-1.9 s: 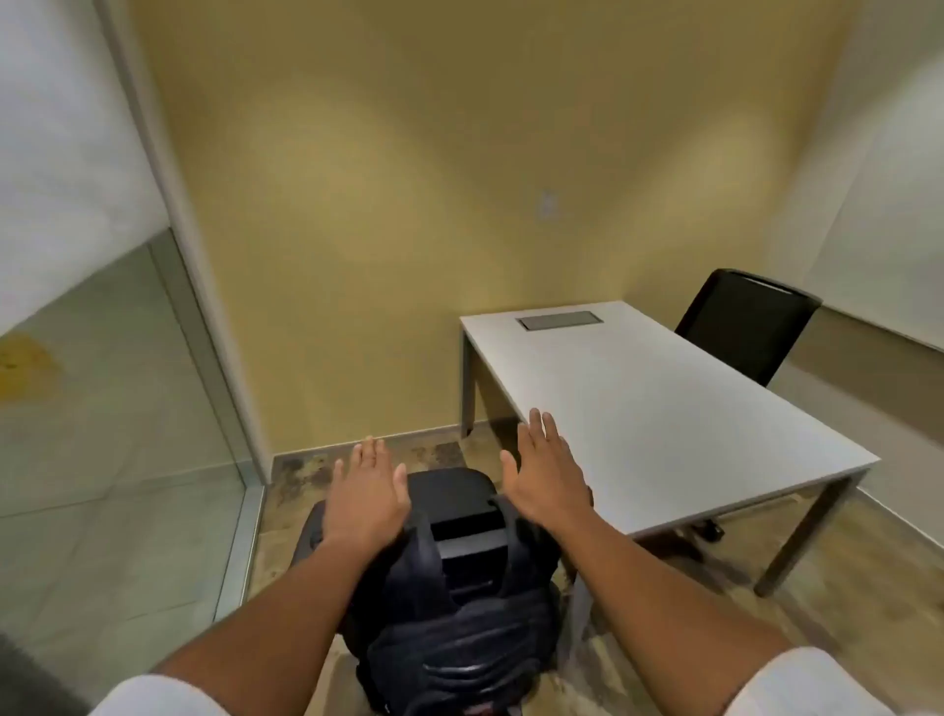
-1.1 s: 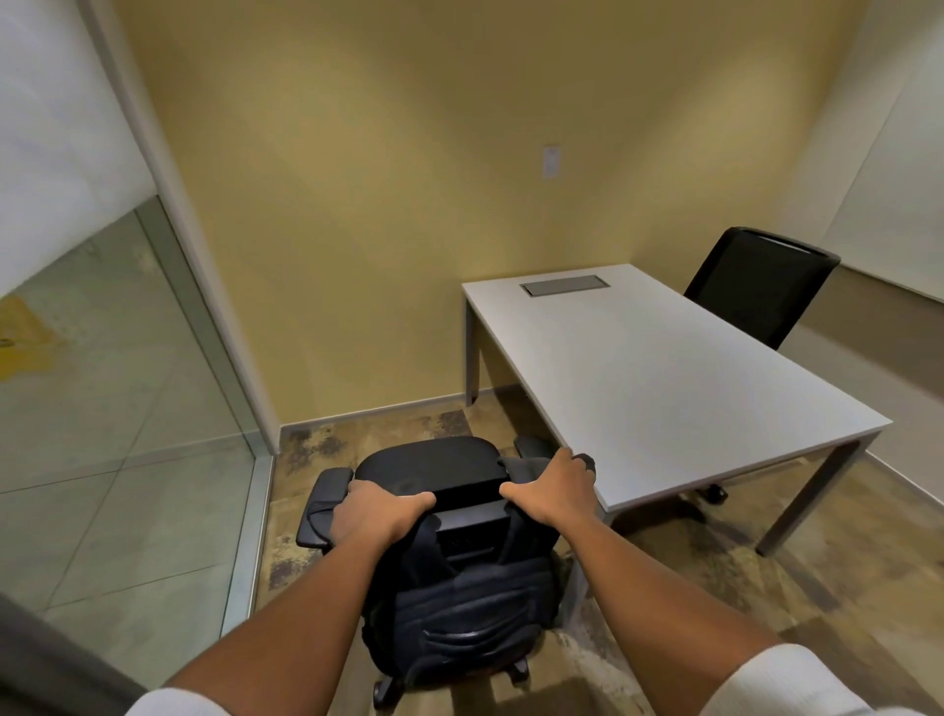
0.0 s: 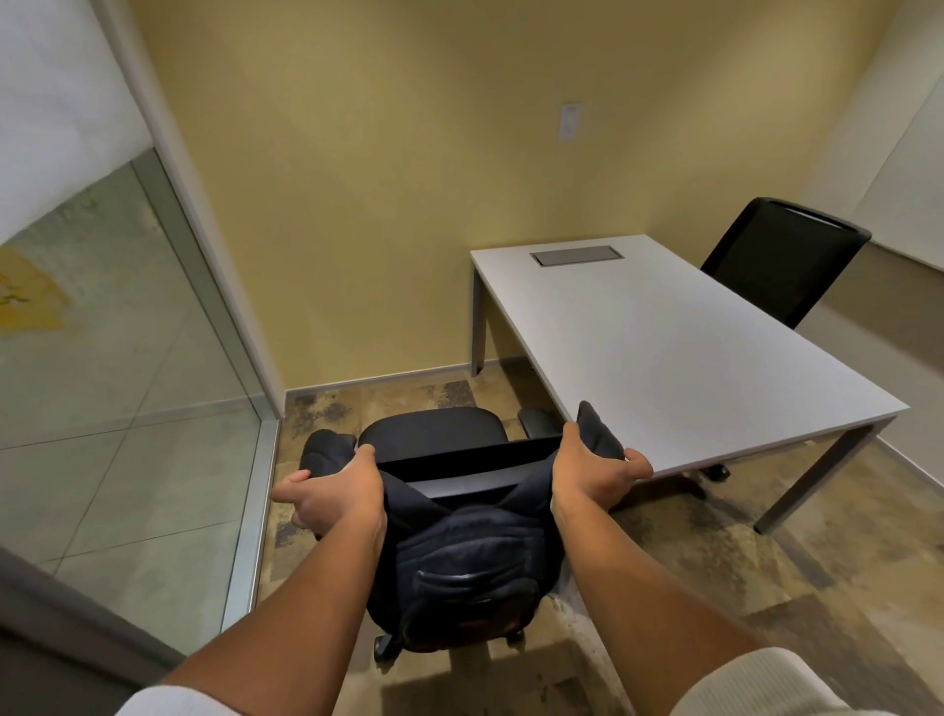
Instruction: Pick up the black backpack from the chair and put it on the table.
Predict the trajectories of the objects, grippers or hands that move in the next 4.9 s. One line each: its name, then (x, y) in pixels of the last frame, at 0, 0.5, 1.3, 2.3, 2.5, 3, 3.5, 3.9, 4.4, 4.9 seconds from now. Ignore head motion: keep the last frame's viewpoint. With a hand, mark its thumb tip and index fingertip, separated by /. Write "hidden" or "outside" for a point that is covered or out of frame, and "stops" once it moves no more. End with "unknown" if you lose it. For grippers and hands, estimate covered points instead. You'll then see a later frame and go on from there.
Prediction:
black backpack with red logo: (466, 568) (464, 599) outside outside outside outside (86, 698) outside outside outside
left hand: (370, 448)/(312, 475) (354, 472)/(292, 509) (365, 561)/(315, 572) outside/(206, 652) (150, 663)/(181, 633) (76, 465)/(124, 480) outside unknown
right hand: (569, 419)/(624, 447) (572, 440)/(628, 475) (550, 535)/(618, 550) (387, 448)/(477, 430) (402, 371)/(486, 370) (436, 313)/(462, 343) (378, 170)/(340, 250) outside outside outside/(231, 4)

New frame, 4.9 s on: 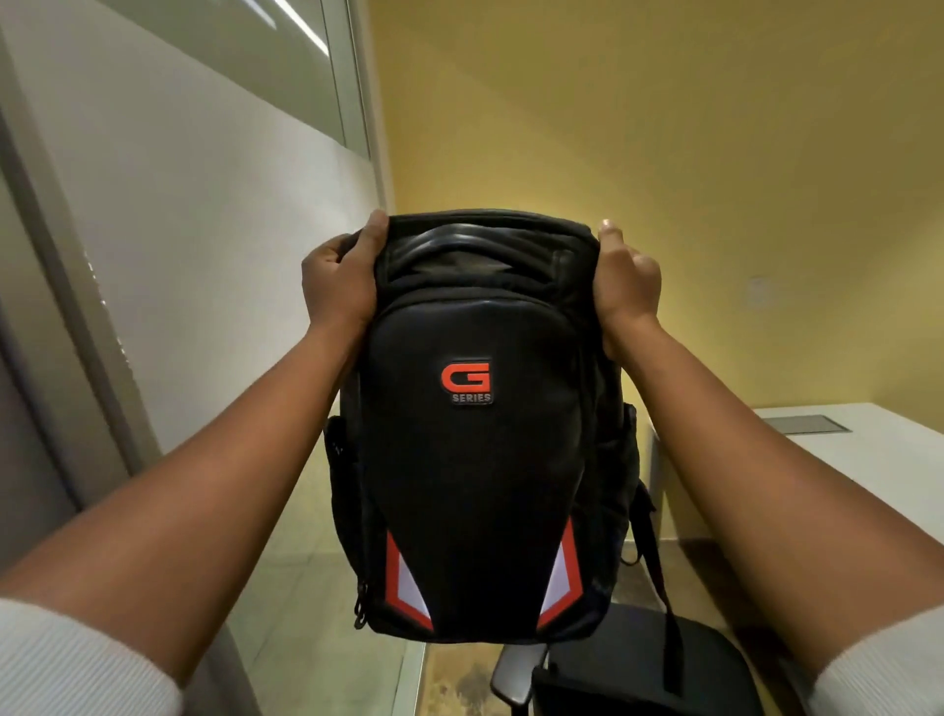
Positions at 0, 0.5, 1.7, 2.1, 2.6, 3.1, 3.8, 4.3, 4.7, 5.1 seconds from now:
black backpack with red logo: (481, 428) (506, 409) (603, 432) (635, 445) (667, 430) (690, 434) (749, 430) (750, 432) (732, 439) (738, 436)
left hand: (381, 211)/(394, 248) (415, 249)/(429, 268) (519, 294)/(522, 310) (544, 295)/(544, 314) (572, 283)/(570, 301) (618, 283)/(612, 302) (683, 288)/(682, 300) (702, 298)/(693, 308) (701, 312)/(691, 321) (707, 313)/(699, 319)
right hand: (609, 223)/(605, 273) (579, 243)/(574, 278) (618, 306)/(612, 326) (635, 313)/(626, 328) (648, 302)/(636, 311) (697, 301)/(687, 308) (767, 299)/(758, 306) (781, 304)/(771, 311) (773, 315)/(762, 323) (779, 315)/(770, 323)

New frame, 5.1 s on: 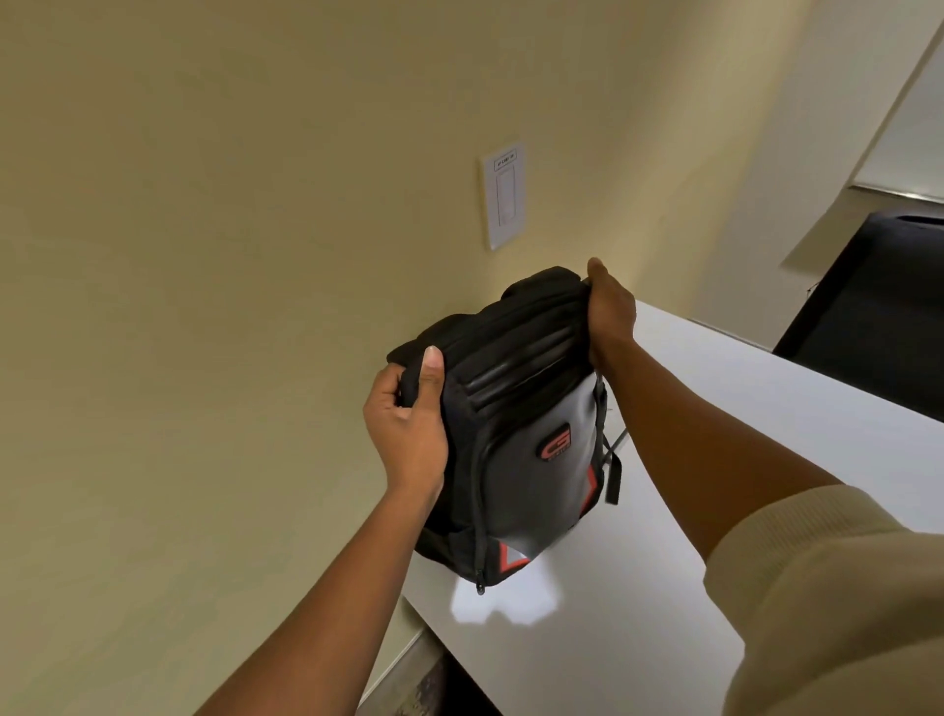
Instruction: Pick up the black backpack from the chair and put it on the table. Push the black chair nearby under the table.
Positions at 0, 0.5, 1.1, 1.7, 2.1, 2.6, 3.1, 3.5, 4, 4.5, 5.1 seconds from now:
black backpack with red logo: (507, 428) (507, 433) (526, 443) (525, 455) (540, 455) stops
left hand: (432, 352)/(424, 401) (442, 380)/(428, 404) (511, 422)/(442, 406) (647, 409)/(612, 361) (802, 517)/(781, 432) outside outside unknown
right hand: (593, 268)/(578, 294) (608, 280)/(578, 306) (656, 302)/(620, 322) (711, 341)/(690, 352) (817, 473)/(822, 461) outside unknown

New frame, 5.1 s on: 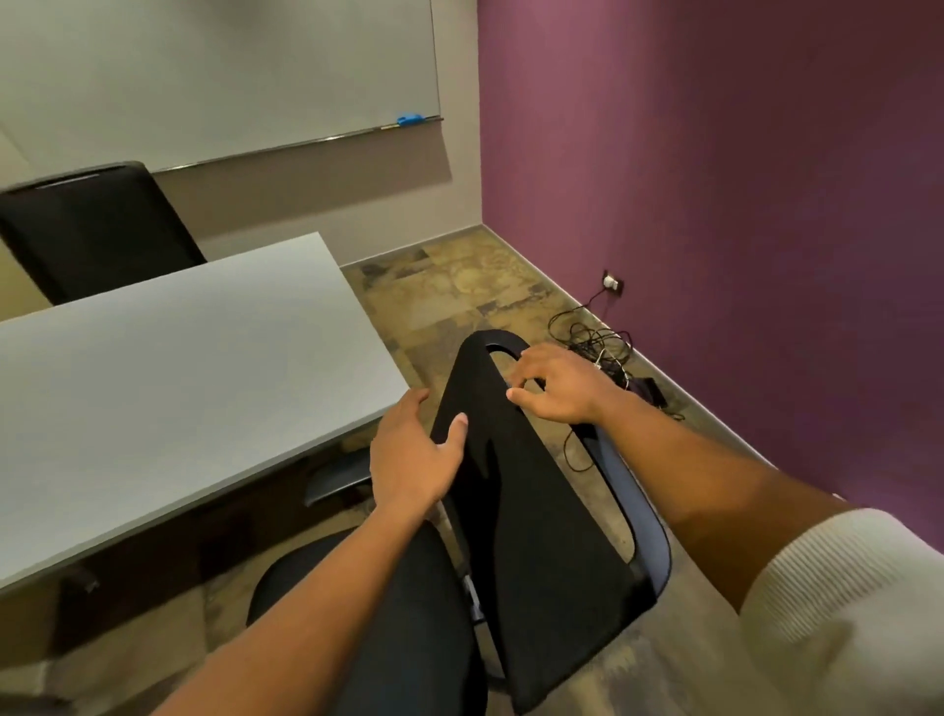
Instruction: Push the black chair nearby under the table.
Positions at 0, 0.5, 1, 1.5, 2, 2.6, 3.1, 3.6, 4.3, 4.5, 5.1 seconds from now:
black office chair: (479, 554) (467, 543) (465, 542) (444, 562) (431, 580) (439, 580) (441, 592) (422, 601) (352, 626) (329, 632) (255, 658)
left hand: (464, 409)/(426, 387) (468, 433)/(431, 409) (491, 379)/(445, 370) (478, 369)/(434, 383) (448, 399)/(396, 429) (529, 420)/(490, 480) (547, 451)/(502, 532) (509, 477)/(459, 549) (389, 549)/(309, 625) (349, 571)/(260, 642) (202, 631)/(99, 697)
right hand: (510, 392)/(515, 395) (544, 398)/(541, 376) (512, 367)/(516, 365) (480, 359)/(476, 354) (446, 373)/(439, 375) (505, 386)/(483, 391) (535, 401)/(469, 411) (501, 418)/(435, 422) (405, 476)/(356, 465) (376, 495)/(329, 476) (254, 533)/(238, 502)

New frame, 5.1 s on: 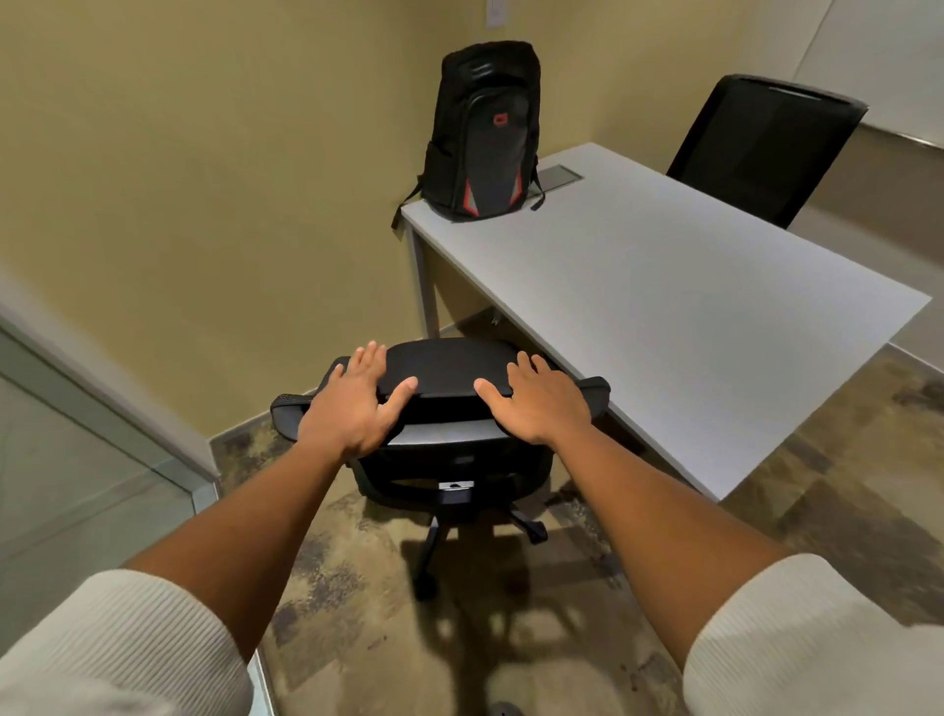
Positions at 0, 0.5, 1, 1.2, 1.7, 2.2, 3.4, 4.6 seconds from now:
black office chair: (447, 434) (412, 378) (377, 339) (377, 328) (371, 311) (352, 314) (393, 300) (427, 276)
left hand: (409, 378)/(379, 342) (375, 321)/(359, 291) (360, 285)/(357, 262) (364, 273)/(361, 251) (357, 256)/(360, 235) (344, 257)/(355, 234) (408, 239)/(423, 221) (446, 219)/(462, 205)
right hand: (480, 382)/(513, 363) (439, 337)/(478, 322) (414, 308)/(461, 301) (418, 295)/(461, 294) (400, 287)/(438, 332) (389, 297)/(420, 348) (438, 280)/(495, 294) (472, 257)/(524, 275)

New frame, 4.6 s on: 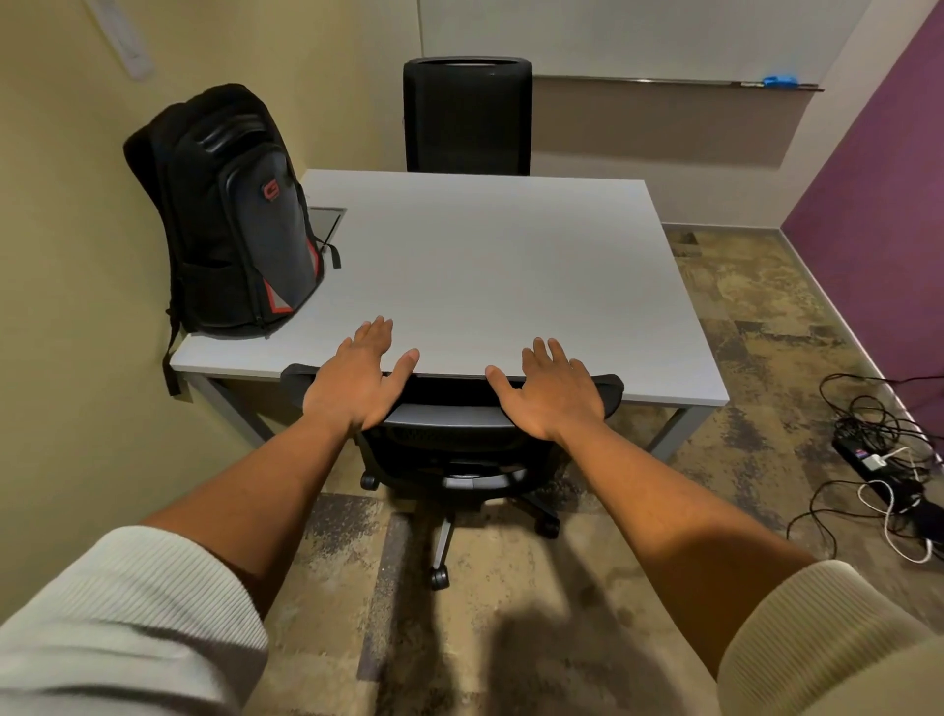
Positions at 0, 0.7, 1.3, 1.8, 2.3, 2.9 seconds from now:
black office chair: (454, 433) (464, 405) (476, 395) (476, 386) (460, 391) (458, 405)
left hand: (413, 349)/(389, 318) (429, 324)/(405, 297) (432, 314)/(407, 290) (429, 314)/(406, 291) (427, 312)/(408, 288) (425, 296)/(419, 270)
right hand: (492, 371)/(528, 347) (501, 342)/(535, 323) (506, 329)/(534, 313) (504, 327)/(529, 312) (504, 325)/(535, 308) (503, 304)/(521, 279)

